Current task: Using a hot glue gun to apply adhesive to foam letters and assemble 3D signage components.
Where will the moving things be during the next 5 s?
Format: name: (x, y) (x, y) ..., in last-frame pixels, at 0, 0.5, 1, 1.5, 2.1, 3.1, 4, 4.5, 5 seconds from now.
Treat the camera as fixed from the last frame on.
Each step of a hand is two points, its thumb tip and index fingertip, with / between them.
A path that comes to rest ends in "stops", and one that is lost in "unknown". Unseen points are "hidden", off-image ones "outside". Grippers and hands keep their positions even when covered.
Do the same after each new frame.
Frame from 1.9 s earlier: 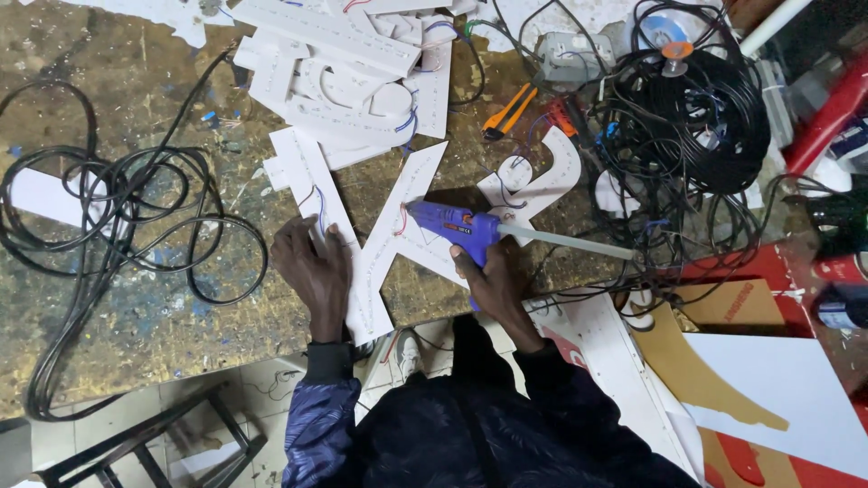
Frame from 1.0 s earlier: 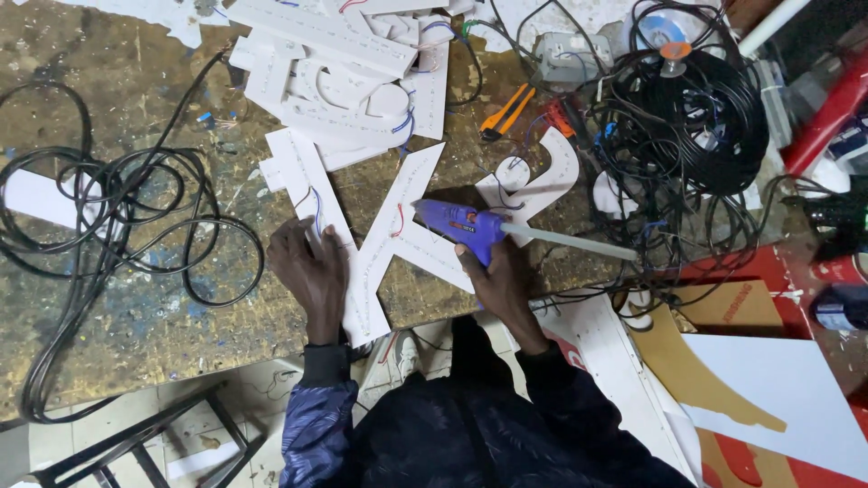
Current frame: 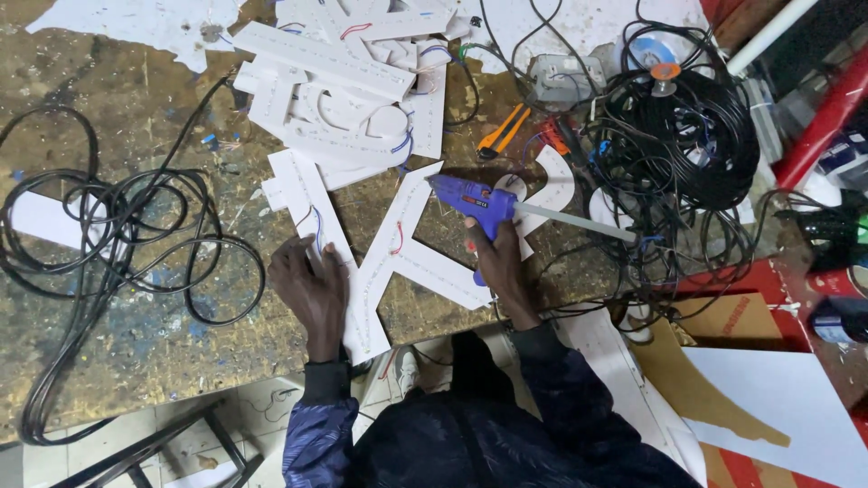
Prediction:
purple hot glue gun: (477, 202) (476, 203) (455, 232) (446, 269) (434, 284) (434, 322) (433, 326) (454, 297) (427, 260)
left hand: (328, 245)/(315, 239) (326, 244)/(313, 238) (320, 245)/(307, 237) (312, 251)/(302, 241) (311, 254)/(300, 241) (310, 259)/(309, 250) (312, 262)/(312, 252) (312, 260)/(311, 251) (317, 232)/(297, 218)
right hand: (473, 216)/(478, 222) (470, 221)/(472, 225) (453, 251)/(462, 261) (443, 292)/(449, 299) (441, 311)/(441, 283) (446, 339)/(437, 314) (445, 347)/(439, 326) (462, 321)/(465, 314) (419, 280)/(431, 290)

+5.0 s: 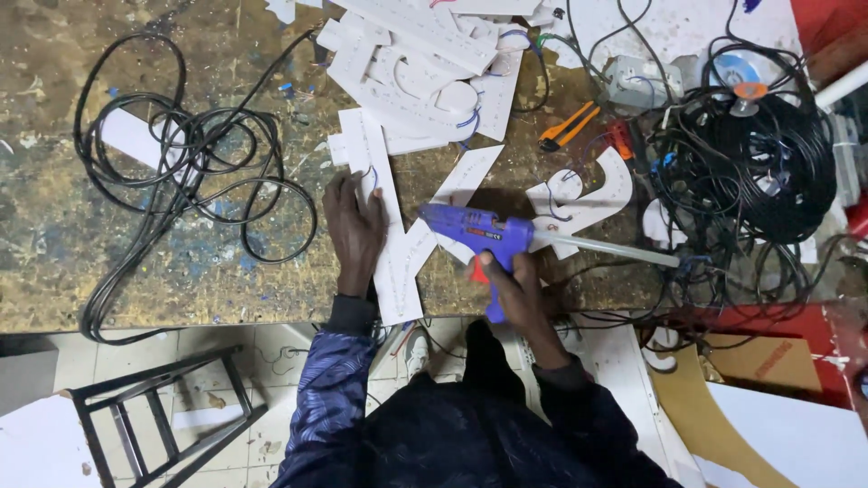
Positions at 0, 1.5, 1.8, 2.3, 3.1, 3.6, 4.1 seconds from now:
purple hot glue gun: (483, 232) (422, 174) (430, 178) (421, 177) (425, 180) (429, 184) (491, 202)
right hand: (472, 249)/(480, 263) (420, 194)/(426, 205) (427, 200)/(432, 214) (419, 195)/(426, 208) (423, 198)/(431, 216) (425, 201)/(430, 219) (492, 226)/(491, 234)

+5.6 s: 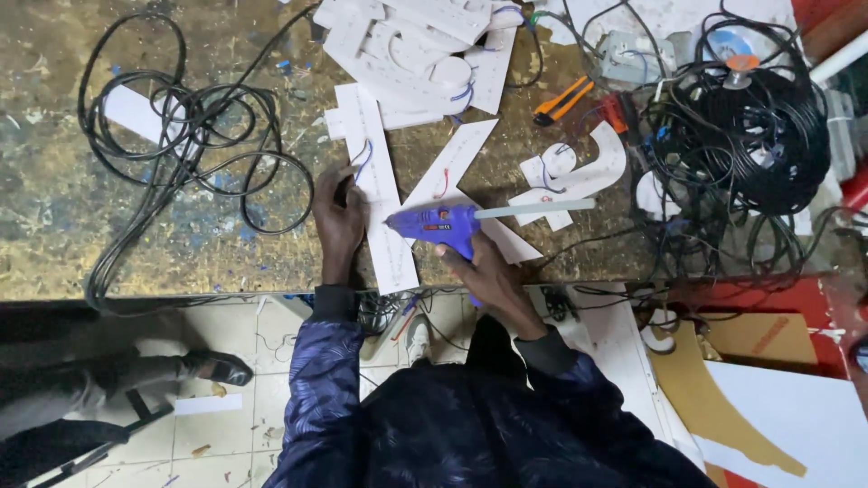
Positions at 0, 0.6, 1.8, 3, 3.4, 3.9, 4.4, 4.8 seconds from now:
purple hot glue gun: (438, 225) (442, 229) (549, 260) (580, 274) (611, 280) (629, 259) (622, 255) (650, 264)
large white foam letter K: (407, 210) (412, 207) (417, 203) (418, 202) (416, 202) (419, 202) (431, 215) (435, 214)
left hand: (355, 186)/(354, 167) (350, 181)/(354, 170) (468, 246)/(467, 236) (477, 248)/(475, 238) (519, 268)/(525, 255) (513, 261)/(515, 256) (529, 259)/(526, 262) (524, 258)/(521, 264)
right hand: (436, 249)/(441, 233) (442, 249)/(449, 238) (539, 273)/(540, 293) (568, 289)/(564, 296) (597, 290)/(583, 298) (625, 279)/(611, 279) (622, 274)/(613, 273) (645, 279)/(638, 284)

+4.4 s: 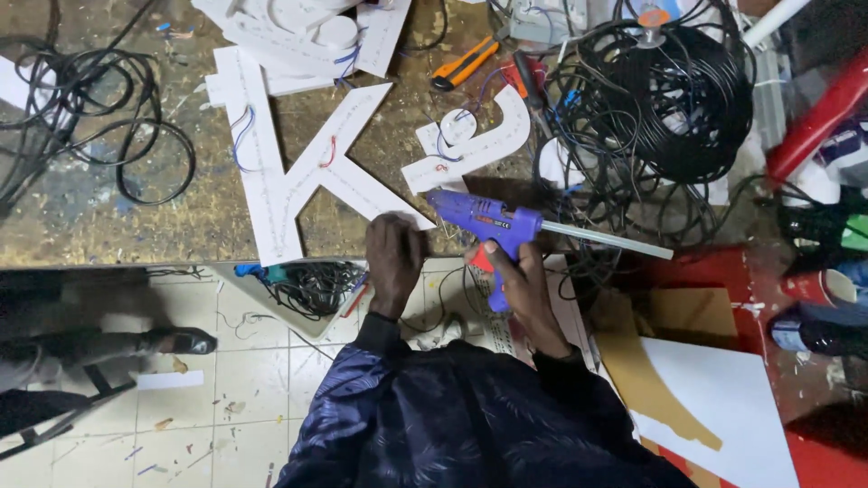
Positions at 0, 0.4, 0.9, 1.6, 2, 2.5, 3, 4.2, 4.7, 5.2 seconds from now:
purple hot glue gun: (490, 221) (512, 229) (522, 228) (508, 232) (489, 232) (478, 233) (472, 236) (442, 227) (413, 209) (387, 188)
large white foam letter K: (300, 180) (303, 179) (304, 182) (305, 180) (304, 176) (303, 177) (303, 182) (298, 178) (286, 178) (268, 181)
left hand: (413, 227)/(409, 231) (408, 226)/(405, 232) (413, 227)/(409, 233) (422, 236)/(416, 223) (409, 238)/(404, 220) (404, 244)/(403, 223) (403, 246)/(399, 226) (376, 238)/(368, 223) (285, 210)/(245, 193) (269, 217)/(202, 169)
right hand: (483, 240)/(487, 240) (501, 244)/(505, 251) (519, 247)/(512, 250) (505, 248)/(500, 248) (489, 254)/(486, 252) (481, 255)/(480, 254) (477, 260)/(478, 258) (442, 250)/(446, 232) (406, 236)/(411, 226) (377, 209)/(375, 217)

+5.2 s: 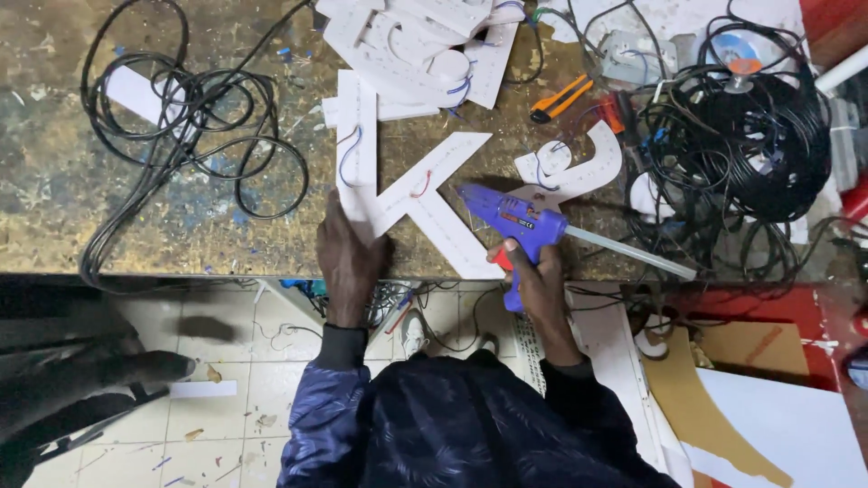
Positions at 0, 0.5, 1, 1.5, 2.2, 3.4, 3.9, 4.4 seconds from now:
purple hot glue gun: (518, 220) (532, 220) (555, 234) (552, 240) (554, 243) (509, 237) (486, 233) (528, 230)
large white foam letter K: (389, 206) (369, 266) (362, 211) (357, 220) (354, 220) (357, 221) (361, 221) (362, 214)
left hand: (385, 240)/(332, 192) (334, 276)/(326, 208) (441, 225)/(453, 167) (436, 235)/(431, 185) (447, 242)/(445, 219) (434, 245)/(435, 232) (369, 287)/(350, 231) (372, 282)/(349, 238)
right hand: (509, 239)/(500, 246) (526, 244)/(519, 239) (544, 253)/(541, 254) (547, 258)/(539, 270) (547, 267)/(543, 276) (501, 262)/(510, 250) (482, 259)/(483, 250) (518, 256)/(515, 253)

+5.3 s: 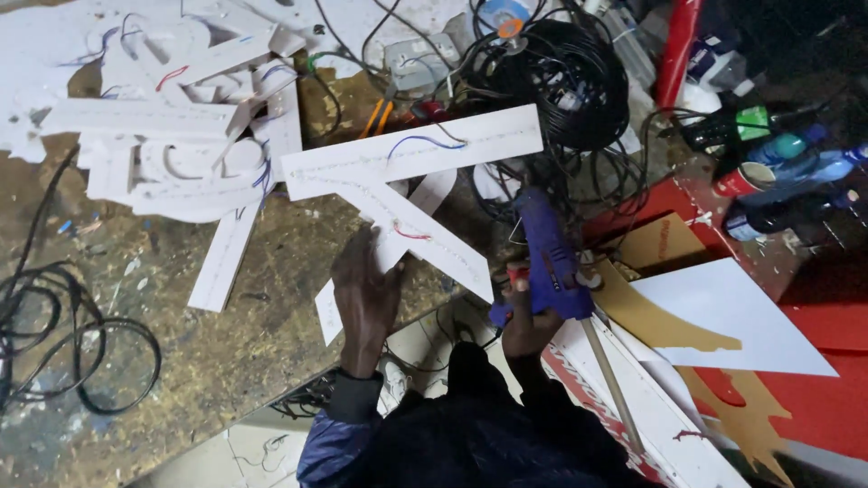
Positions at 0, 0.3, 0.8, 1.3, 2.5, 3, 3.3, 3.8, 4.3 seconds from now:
purple hot glue gun: (549, 264) (576, 229) (568, 174) (454, 184) (459, 240) (464, 296) (429, 318) (390, 306) (362, 308)
large white foam letter K: (373, 197) (469, 134) (529, 96) stops
white foam letter K with blue mark: (153, 95) (153, 95) (153, 95) (153, 95) (288, 283) (314, 333) (313, 327) (307, 312) (278, 306)
left hand: (406, 260)/(378, 226) (478, 197)/(472, 149) (500, 191)/(479, 161) (325, 211)/(334, 209) (289, 355)/(296, 334) (322, 389)/(332, 395) (315, 386)/(302, 378) (306, 375)/(290, 368) (262, 355)/(266, 350)
right hand: (511, 278)/(525, 272) (548, 248)/(566, 238) (550, 200)/(552, 186) (448, 211)/(453, 214) (447, 281)/(451, 282) (460, 322)/(455, 320) (434, 354)/(426, 337) (395, 347)/(399, 341) (366, 339)/(365, 324)

